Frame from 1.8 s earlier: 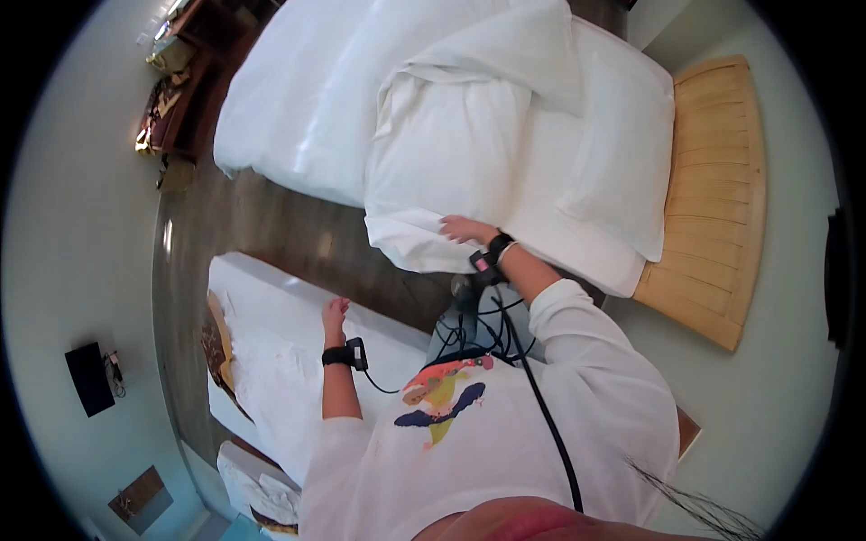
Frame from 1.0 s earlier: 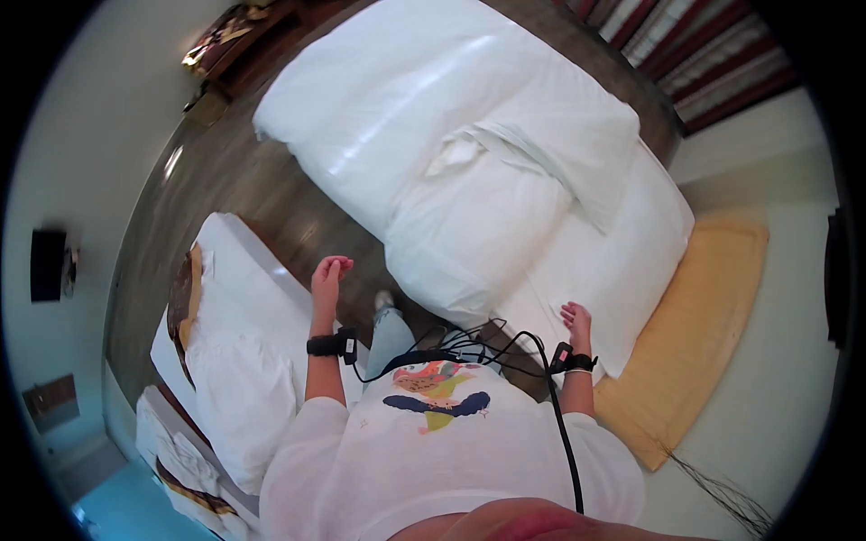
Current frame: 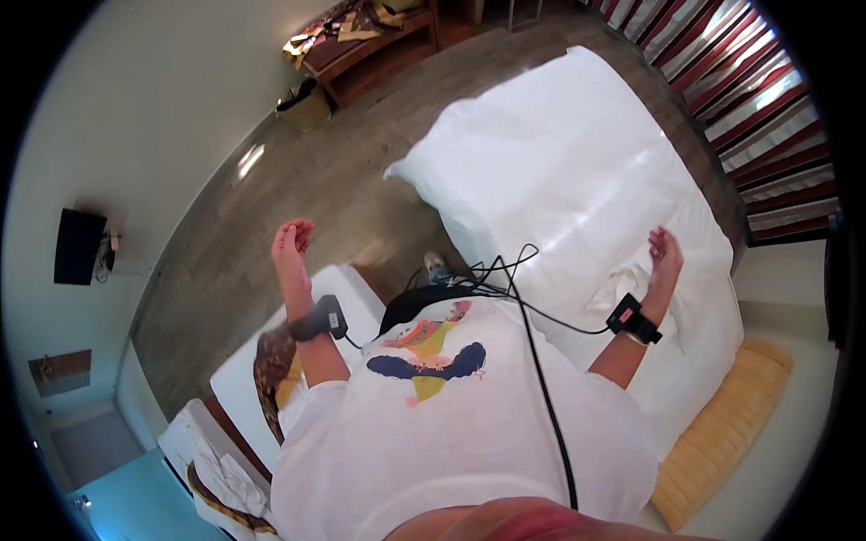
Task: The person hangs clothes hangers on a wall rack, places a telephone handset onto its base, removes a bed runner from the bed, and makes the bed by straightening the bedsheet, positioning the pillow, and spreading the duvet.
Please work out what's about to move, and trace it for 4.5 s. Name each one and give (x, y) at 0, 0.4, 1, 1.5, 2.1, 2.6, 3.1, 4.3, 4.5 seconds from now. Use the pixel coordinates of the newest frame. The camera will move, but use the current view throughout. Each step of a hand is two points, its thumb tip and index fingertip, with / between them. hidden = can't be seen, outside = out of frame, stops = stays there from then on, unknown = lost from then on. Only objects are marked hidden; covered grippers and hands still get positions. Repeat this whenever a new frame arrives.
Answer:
left hand: (291, 226)/(298, 221) (234, 150)/(241, 146) (327, 3)/(333, 4) outside outside outside (668, 11)/(669, 14) (756, 177)/(753, 177) (748, 219)/(745, 217)
right hand: (660, 238)/(654, 230) (541, 83)/(533, 82) (515, 66)/(511, 66) (554, 23)/(551, 24) outside (646, 44)/(645, 45) (684, 58)/(682, 58) (734, 143)/(733, 147) (725, 168)/(723, 171)

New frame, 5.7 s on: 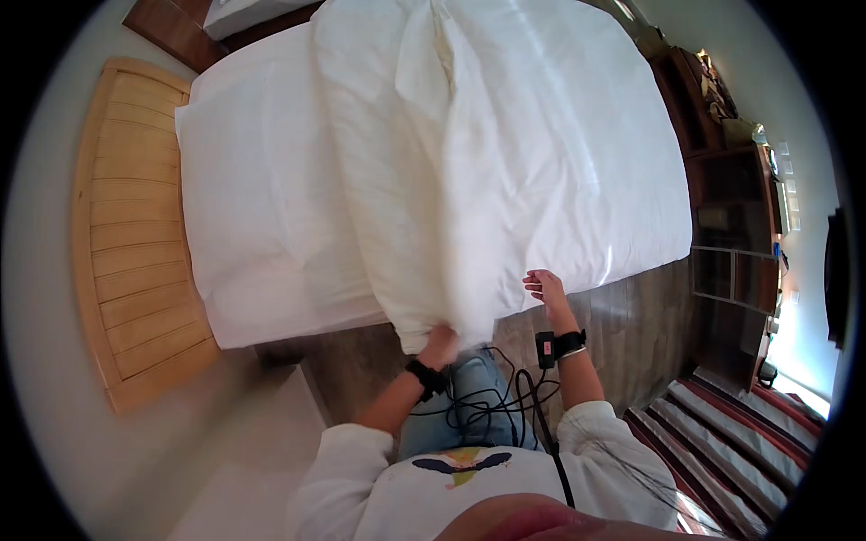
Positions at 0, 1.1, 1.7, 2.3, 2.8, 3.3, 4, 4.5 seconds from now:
white duvet: (507, 156) (505, 153) (478, 133) stops
left hand: (447, 351)/(458, 345) (378, 326)/(372, 322) (335, 388)/(334, 383) (496, 408)/(500, 382) (712, 277)/(709, 280) (755, 203)/(755, 206) (764, 162)/(764, 164) (756, 125)/(754, 125)
right hand: (537, 270)/(529, 269) (549, 271)/(553, 270) (570, 362)/(565, 364) (707, 423)/(704, 415) unknown

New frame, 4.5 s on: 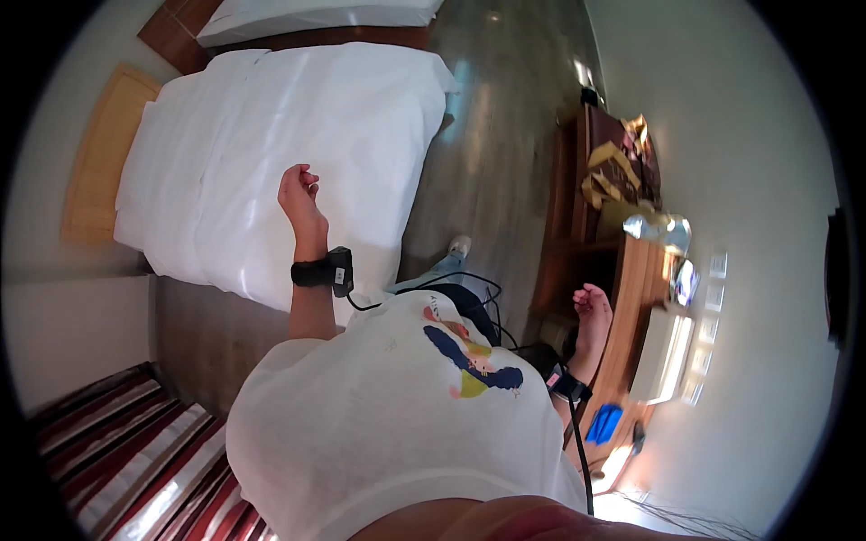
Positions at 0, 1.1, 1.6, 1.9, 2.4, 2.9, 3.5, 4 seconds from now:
white duvet: (291, 162) (291, 162) (291, 162) (291, 162) (291, 162) (291, 162) (291, 162) (271, 164)
left hand: (299, 165)/(307, 165) outside outside outside outside (237, 26)/(235, 30) (271, 56)/(275, 62) (262, 65)/(268, 73)
right hand: (601, 289)/(591, 285) outside outside outside outside outside (204, 55)/(206, 56) (223, 73)/(223, 76)

